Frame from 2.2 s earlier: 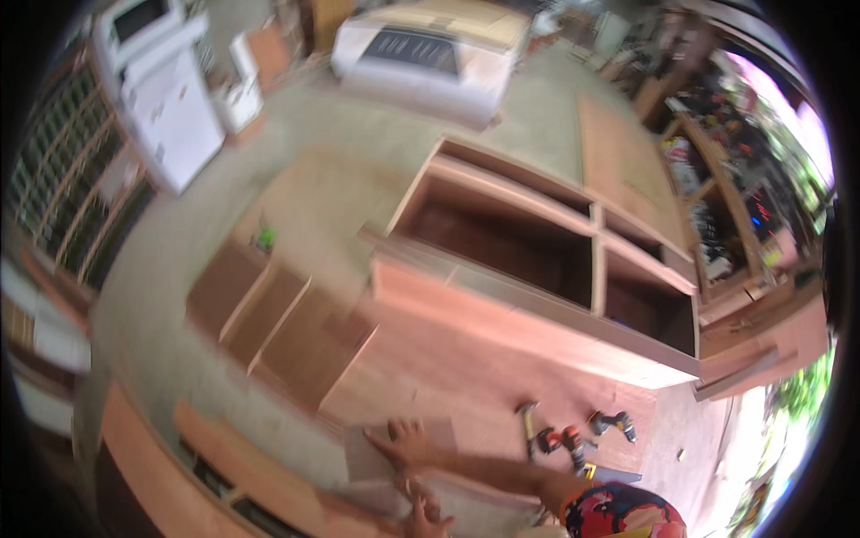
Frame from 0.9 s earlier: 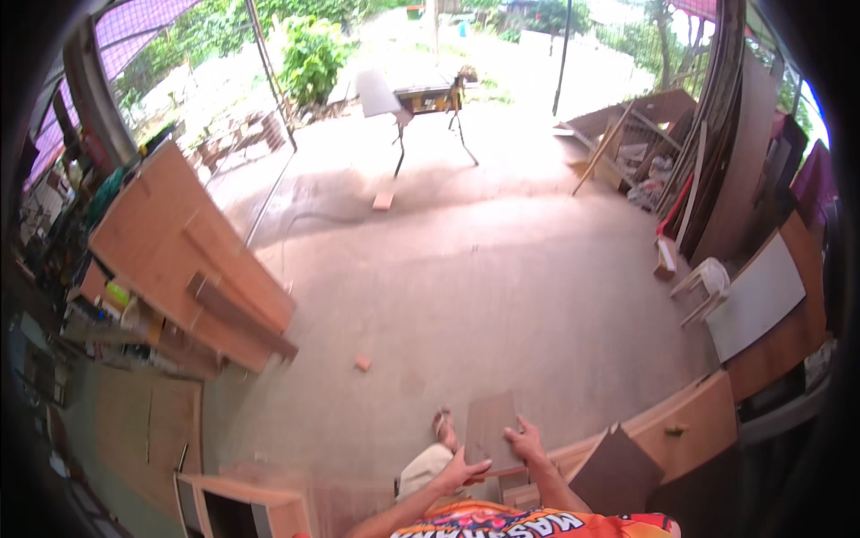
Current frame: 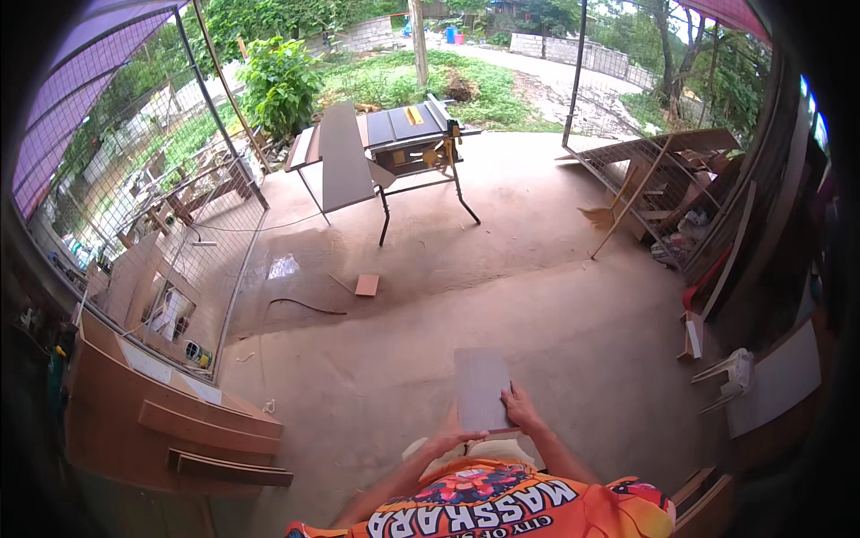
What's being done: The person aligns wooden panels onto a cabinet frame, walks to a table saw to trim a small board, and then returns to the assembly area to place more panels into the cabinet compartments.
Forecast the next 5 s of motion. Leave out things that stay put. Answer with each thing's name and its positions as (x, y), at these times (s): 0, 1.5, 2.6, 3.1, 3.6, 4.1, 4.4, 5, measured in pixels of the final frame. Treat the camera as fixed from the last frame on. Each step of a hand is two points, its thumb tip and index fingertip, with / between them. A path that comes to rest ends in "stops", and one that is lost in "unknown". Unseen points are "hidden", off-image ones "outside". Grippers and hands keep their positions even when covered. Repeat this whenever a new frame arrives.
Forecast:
small brown laminated plywood panel: (482, 390) (448, 152) (431, 139) (430, 135) (431, 142) (429, 133) stops
thin wood offcut strip: hidden (409, 131) (339, 124) stops
left hand: (486, 434)/(469, 396) (414, 131)/(408, 134) (382, 175)/(387, 174) (387, 174)/(389, 175) (380, 177)/(385, 176) (420, 156)/(410, 150) (431, 152)/(419, 136) (432, 148)/(421, 134)
right hand: (502, 393)/(506, 381) (459, 155)/(463, 149) (439, 140)/(443, 136) (441, 149)/(429, 140) (441, 156)/(429, 147) (438, 148)/(424, 137) (436, 147)/(427, 133) (437, 143)/(428, 129)

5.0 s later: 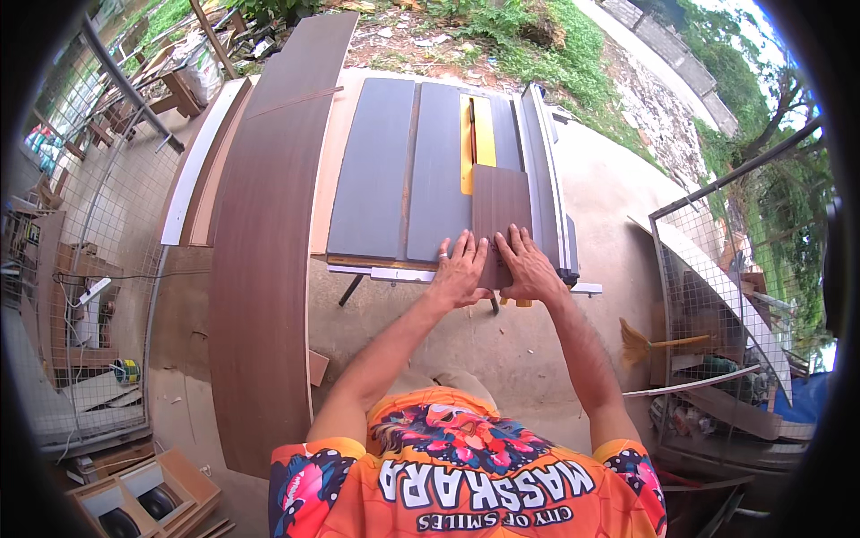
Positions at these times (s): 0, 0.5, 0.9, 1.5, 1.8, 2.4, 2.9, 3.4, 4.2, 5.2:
small brown laminated plywood panel: (501, 225) (500, 220) (498, 215) (495, 211) (495, 211) (495, 211) (495, 214) (495, 211) (495, 223) (495, 207)
right hand: (506, 291)/(502, 234) (499, 287)/(503, 227) (498, 283)/(502, 223) (508, 278)/(500, 220) (507, 277)/(499, 220) (503, 281)/(498, 223) (503, 282)/(498, 227) (506, 278)/(496, 224) (502, 294)/(496, 240) (499, 275)/(496, 219)

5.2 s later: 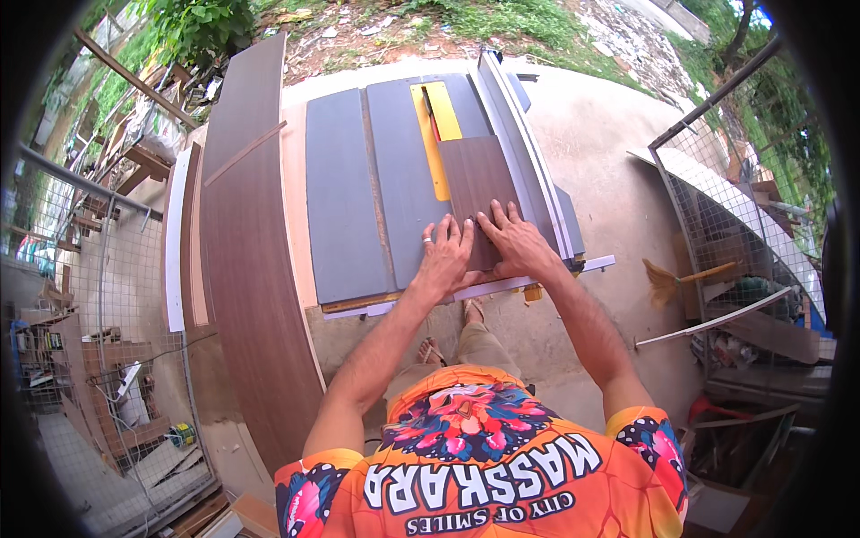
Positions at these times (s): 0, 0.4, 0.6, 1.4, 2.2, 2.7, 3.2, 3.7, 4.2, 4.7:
small brown laminated plywood panel: (480, 200) (478, 195) (478, 193) (476, 184) (474, 174) (471, 168) (469, 160) (467, 155) (464, 148) (462, 141)
left hand: (480, 276)/(466, 222) (478, 273)/(464, 218) (479, 270)/(463, 214) (476, 259)/(462, 204) (476, 244)/(460, 209) (471, 236)/(463, 212) (465, 217)/(468, 206) (462, 208)/(466, 199) (459, 201)/(464, 193) (458, 205)/(462, 189)
right hand: (501, 272)/(484, 213) (502, 263)/(483, 209) (502, 260)/(482, 205) (498, 251)/(479, 191) (498, 237)/(477, 179) (495, 231)/(475, 173) (493, 222)/(473, 166) (491, 212)/(471, 159) (488, 206)/(468, 154) (485, 196)/(466, 146)

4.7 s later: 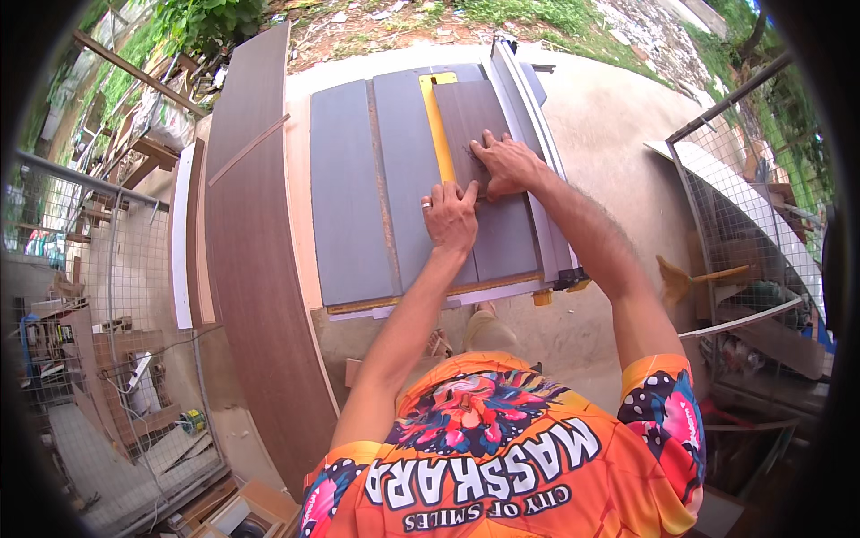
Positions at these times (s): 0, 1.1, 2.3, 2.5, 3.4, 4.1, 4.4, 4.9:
small brown laminated plywood panel: (473, 136) (470, 125) (467, 115) (468, 112) (467, 107) (464, 99) (460, 87) (445, 58)
left hand: (469, 203)/(472, 187) (452, 255)/(430, 229) (337, 319)/(318, 316) (335, 323)/(318, 320) (342, 343)/(343, 345) (425, 393)/(427, 404) (456, 417)/(461, 425) (490, 436)/(495, 440)
right hand: (497, 195)/(477, 140) (493, 178)/(474, 129) (489, 162)/(470, 118) (488, 159)/(470, 117) (487, 158)/(466, 110) (479, 147)/(464, 110) (471, 130)/(462, 106) (456, 86)/(444, 70)

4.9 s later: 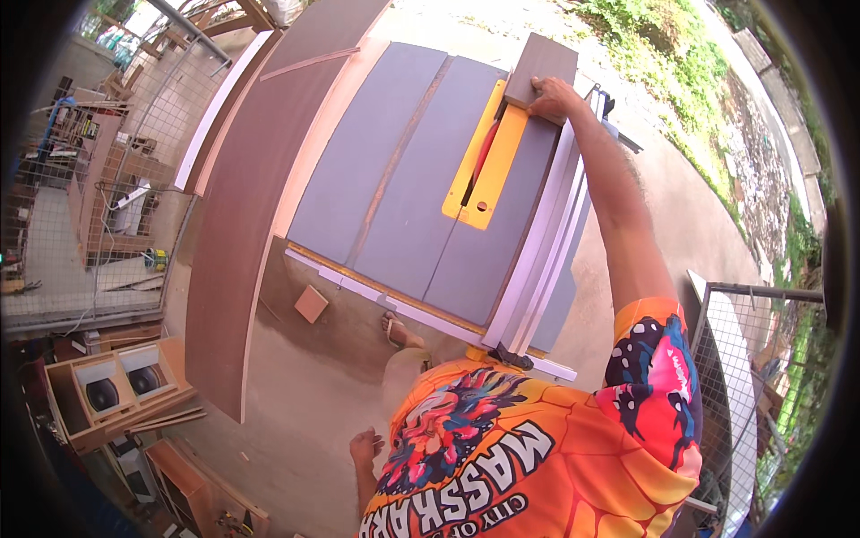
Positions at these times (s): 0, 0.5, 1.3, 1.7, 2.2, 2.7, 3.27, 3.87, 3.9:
small brown laminated plywood panel: (542, 77) (547, 70) (587, 109) (589, 123) (587, 159) outside (332, 512) (263, 425) (259, 416)
left hand: (373, 428)/(376, 434) (388, 437)/(391, 443) (346, 239)/(361, 228) (349, 239)/(362, 229) (368, 295)/(376, 295) (399, 435)/(402, 435) (352, 511)/(343, 480) (269, 456)/(266, 424) (263, 449)/(260, 416)
right hand: (535, 109)/(534, 88) (563, 75)/(559, 62) (648, 178)/(656, 157) (661, 190)/(667, 172) (665, 236)/(676, 213) unknown

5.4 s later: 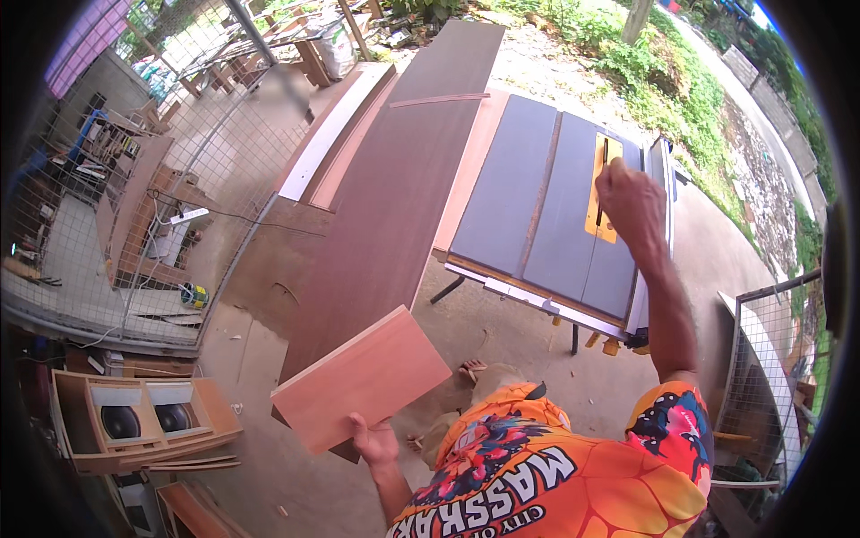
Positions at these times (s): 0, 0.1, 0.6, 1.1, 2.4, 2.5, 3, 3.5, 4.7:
small brown laminated plywood panel: (360, 379) (349, 382) (294, 483) outside (168, 532) (163, 528) (178, 525) stops
thin wood offcut strip: (605, 164) (621, 89) (252, 310) hidden hidden hidden hidden hidden hidden
left hand: (350, 417)/(349, 392) (340, 421)/(336, 396) (318, 500)/(311, 494) outside outside (175, 536)/outside (175, 530)/(182, 534) (173, 523)/(178, 526) (176, 519)/(182, 523)
right hand: (611, 172)/(621, 186) (670, 144)/(678, 160) (309, 289)/(308, 263) outside (155, 524)/(156, 522) (150, 520)/(151, 517) (171, 512)/(172, 508) stops

